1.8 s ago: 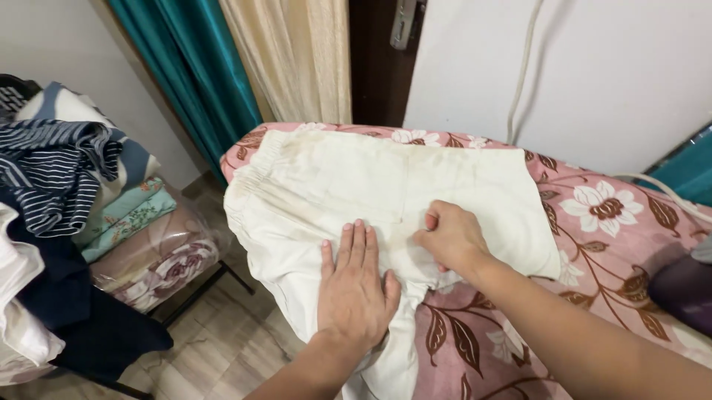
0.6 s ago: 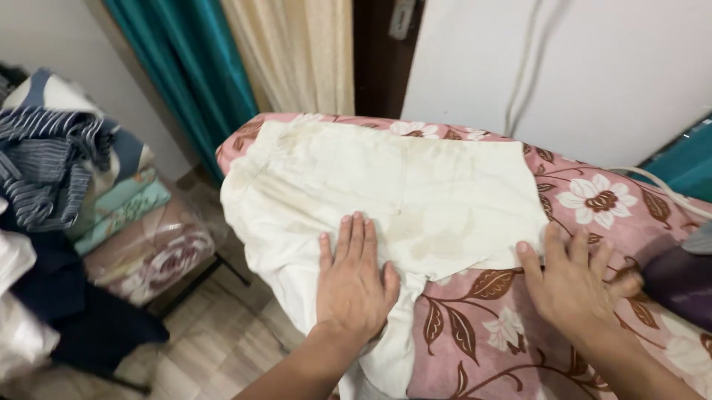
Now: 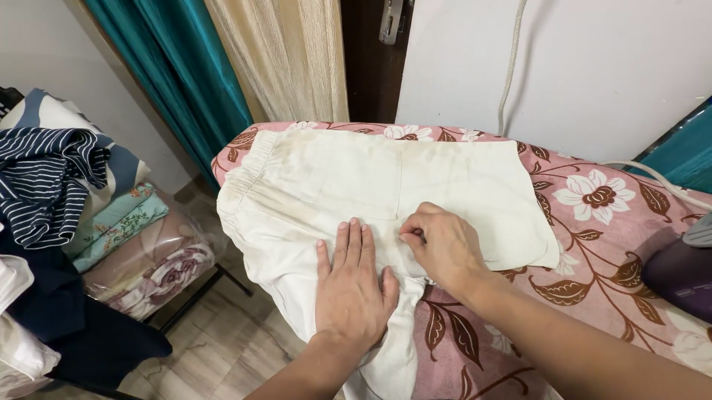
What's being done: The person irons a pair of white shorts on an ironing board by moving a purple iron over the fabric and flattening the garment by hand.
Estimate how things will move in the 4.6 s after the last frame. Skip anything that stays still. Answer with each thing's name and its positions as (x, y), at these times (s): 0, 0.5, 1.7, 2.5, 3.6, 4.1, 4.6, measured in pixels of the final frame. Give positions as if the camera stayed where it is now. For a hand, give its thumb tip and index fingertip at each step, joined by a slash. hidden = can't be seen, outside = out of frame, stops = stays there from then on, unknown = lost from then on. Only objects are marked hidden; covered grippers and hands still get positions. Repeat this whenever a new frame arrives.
left hand: (388, 271)/(361, 228) (389, 273)/(362, 229) (377, 217)/(374, 223) (499, 318)/(488, 291) (414, 263)/(372, 212) (421, 257)/(371, 208) (423, 264)/(371, 211)
right hand: (407, 237)/(406, 235) (432, 216)/(425, 214) (511, 263)/(544, 224) (510, 265)/(543, 225) (407, 236)/(409, 235) (509, 216)/(512, 237) (422, 223)/(419, 223)

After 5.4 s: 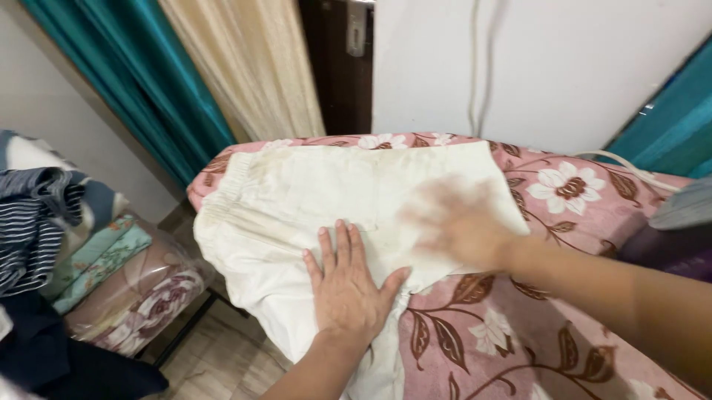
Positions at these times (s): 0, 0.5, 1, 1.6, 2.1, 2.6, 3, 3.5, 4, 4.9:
purple iron: (673, 233) (673, 233) (673, 233) (673, 233) (673, 233) (621, 218) (583, 207) (523, 170) (423, 249) outside
left hand: (407, 269)/(350, 221) (401, 270)/(346, 219) (425, 286)/(384, 235) (487, 277)/(485, 269) (259, 224)/(218, 199) (444, 277)/(436, 251) (330, 260)/(302, 231) (334, 253)/(304, 226) (325, 254)/(279, 224) (530, 285)/(511, 237)
right hand: (428, 241)/(417, 210) (386, 245)/(384, 237) (456, 189)/(448, 210) (526, 250)/(534, 214) (558, 290)/(581, 252) unknown

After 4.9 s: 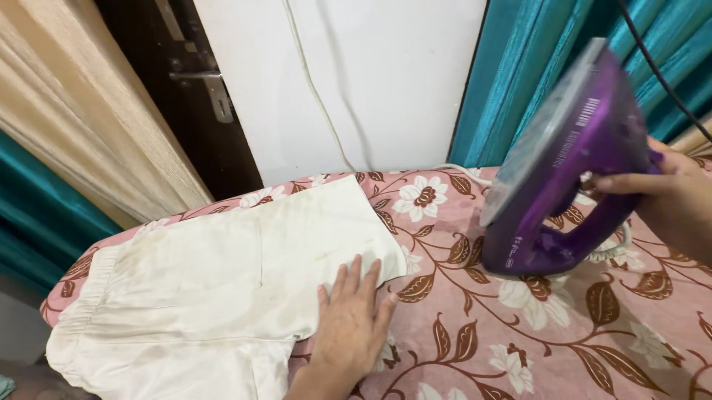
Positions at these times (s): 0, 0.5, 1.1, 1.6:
white shorts: (234, 300) (234, 300) (235, 221) (227, 238)
purple iron: (573, 172) (495, 245) stops
left hand: (391, 297)/(372, 258) (121, 357)/(65, 340) (87, 213)/(75, 237) (139, 259)/(149, 269)
right hand: (602, 184)/(595, 149) (484, 297)/(494, 308) (350, 96)/(349, 104) (341, 253)/(351, 228)

